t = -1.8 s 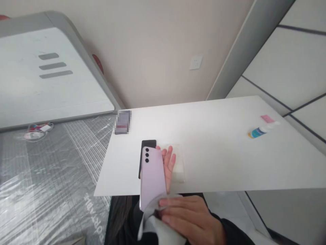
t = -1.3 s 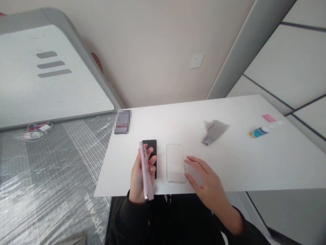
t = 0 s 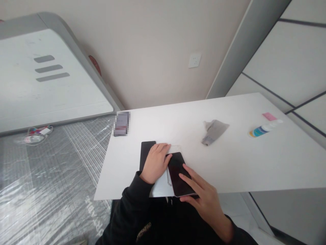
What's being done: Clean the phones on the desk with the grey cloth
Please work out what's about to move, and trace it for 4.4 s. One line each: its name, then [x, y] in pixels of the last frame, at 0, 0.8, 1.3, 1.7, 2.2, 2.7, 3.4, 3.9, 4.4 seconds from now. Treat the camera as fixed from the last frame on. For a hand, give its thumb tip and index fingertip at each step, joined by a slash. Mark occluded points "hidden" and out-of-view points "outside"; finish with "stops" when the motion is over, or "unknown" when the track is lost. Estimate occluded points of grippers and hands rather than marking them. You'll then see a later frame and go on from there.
pink-backed smartphone: [180, 174] [178, 172] [175, 163] [175, 167] [179, 187] [179, 192] stops
clear phone case: [174, 150] [178, 172] [175, 164] [175, 169] [179, 188] [180, 192] stops
left hand: [171, 154]/[173, 146] [170, 153]/[171, 154] [164, 174]/[165, 167] [170, 186]/[167, 179] [175, 216]/[170, 197] [177, 223]/[177, 233] [177, 221]/[169, 237] [176, 225]/[179, 234] [177, 221]/[176, 236]
right hand: [179, 198]/[179, 174] [175, 191]/[180, 165] [184, 193]/[188, 163] [185, 193]/[185, 167] [189, 211]/[189, 189] [187, 218]/[189, 212] [188, 217]/[189, 228] [187, 220]/[187, 232] [188, 221]/[186, 230]

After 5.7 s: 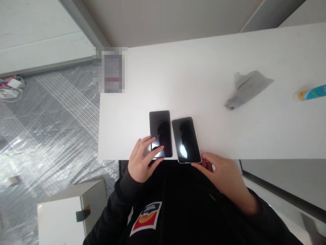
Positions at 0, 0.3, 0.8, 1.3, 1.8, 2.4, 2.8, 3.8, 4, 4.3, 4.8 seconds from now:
pink-backed smartphone: [186, 140] [186, 136] [183, 132] stops
black smartphone: [160, 134] [163, 133] [162, 128] [155, 122] [153, 124] [153, 124] [154, 124] [147, 129] [155, 115] [144, 133] [156, 115]
grey cleaning cloth: [248, 88] [248, 88] [248, 88] [241, 94] [198, 151] [183, 164] [210, 136] [155, 112] [148, 132] [152, 116] [147, 133]
left hand: [160, 155]/[162, 147] [164, 154]/[165, 147] [158, 148]/[163, 140] [156, 140]/[139, 123] [177, 162]/[174, 137] [180, 167]/[179, 161] [156, 142]/[138, 122] [156, 139]/[129, 121] stops
right hand: [191, 161]/[206, 171] [190, 157]/[204, 165] [221, 117]/[229, 126] [245, 91]/[249, 94] [217, 140]/[205, 140] [197, 163]/[197, 166] [228, 143]/[227, 143] [151, 139]/[152, 112] [149, 166]/[142, 129] [147, 151]/[148, 117] [149, 163]/[141, 130]

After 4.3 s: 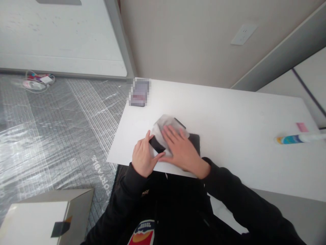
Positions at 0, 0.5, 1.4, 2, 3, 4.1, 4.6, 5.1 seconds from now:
black smartphone: [158, 144] [171, 130] [162, 141] [171, 129] [160, 142] hidden [151, 145] [170, 137]
grey cleaning cloth: [166, 131] [159, 144] [171, 127] [158, 143] [169, 128] [160, 141] [161, 141] [174, 130]
left hand: [165, 151]/[149, 130] [165, 151]/[150, 131] [165, 152]/[151, 130] [165, 151]/[142, 130] [165, 151]/[148, 130] [149, 145]/[150, 137] [147, 151]/[148, 140] [163, 140]/[165, 138]
right hand: [156, 161]/[162, 131] [157, 172]/[155, 140] [162, 153]/[169, 129] [154, 167]/[153, 139] [166, 150]/[170, 127] [161, 140]/[152, 136] [169, 138]/[164, 139] [181, 131]/[180, 131]

